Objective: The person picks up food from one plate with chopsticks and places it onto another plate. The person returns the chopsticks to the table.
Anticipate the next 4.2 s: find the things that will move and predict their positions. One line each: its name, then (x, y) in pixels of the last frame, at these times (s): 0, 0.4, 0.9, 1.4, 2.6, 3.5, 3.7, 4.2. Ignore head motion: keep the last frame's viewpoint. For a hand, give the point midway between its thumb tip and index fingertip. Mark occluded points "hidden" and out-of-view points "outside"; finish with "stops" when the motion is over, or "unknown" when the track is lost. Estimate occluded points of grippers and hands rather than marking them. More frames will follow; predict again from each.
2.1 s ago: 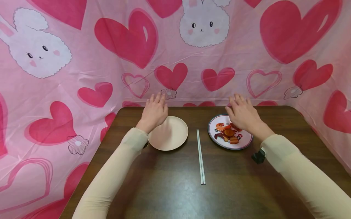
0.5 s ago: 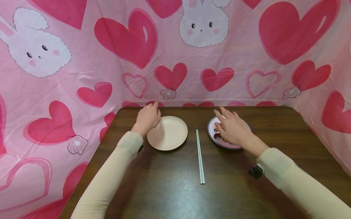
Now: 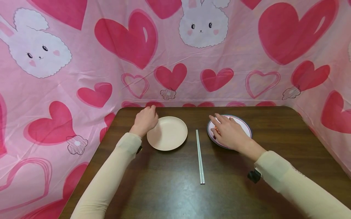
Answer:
left hand: (155, 112) (153, 115) (151, 119) (151, 122) (149, 127) stops
right hand: (212, 123) (209, 128) (206, 136) (204, 142) (200, 157) (201, 162) (200, 163) (199, 166)

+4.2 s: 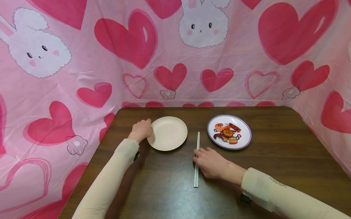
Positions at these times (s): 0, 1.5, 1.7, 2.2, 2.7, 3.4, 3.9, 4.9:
right hand: (199, 166) (194, 172) (191, 171) (188, 170) (187, 170) (188, 172) stops

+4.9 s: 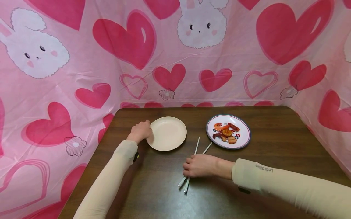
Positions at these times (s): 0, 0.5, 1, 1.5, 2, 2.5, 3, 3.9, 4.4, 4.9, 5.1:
pair of pale green chopsticks: (193, 165) (192, 166) (190, 164) (192, 154) (201, 146) (205, 145) (207, 144) (207, 144) (210, 141) (209, 144) (209, 144)
right hand: (188, 174) (186, 175) (186, 172) (193, 155) (201, 146) (203, 143) (203, 143) (201, 144) (203, 140) (201, 145) (201, 144)

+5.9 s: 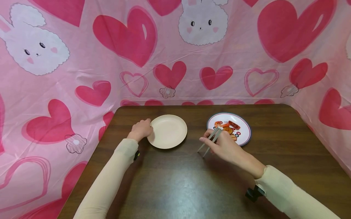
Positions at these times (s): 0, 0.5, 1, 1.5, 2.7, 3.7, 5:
pair of pale green chopsticks: (211, 142) (216, 136) (224, 129) (233, 123) (244, 115) (246, 114) (243, 116)
right hand: (202, 142) (208, 136) (216, 128) (226, 119) (243, 109) (244, 108) (241, 110)

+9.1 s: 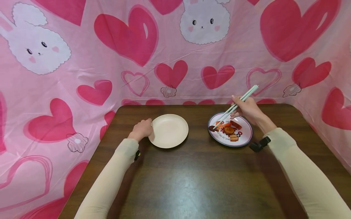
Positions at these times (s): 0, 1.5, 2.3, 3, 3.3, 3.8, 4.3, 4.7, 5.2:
pair of pale green chopsticks: (235, 108) (216, 106) (207, 109) (197, 111) (194, 111) (190, 113) (187, 115) (184, 115) (182, 116)
dark red octopus tentacle piece: (213, 128) (198, 127) (190, 130) (181, 133) (178, 134) (174, 134) (171, 136) (169, 136) (168, 137)
right hand: (233, 100) (215, 100) (205, 102) (194, 105) (191, 106) (188, 107) (184, 109) (182, 109) (180, 110)

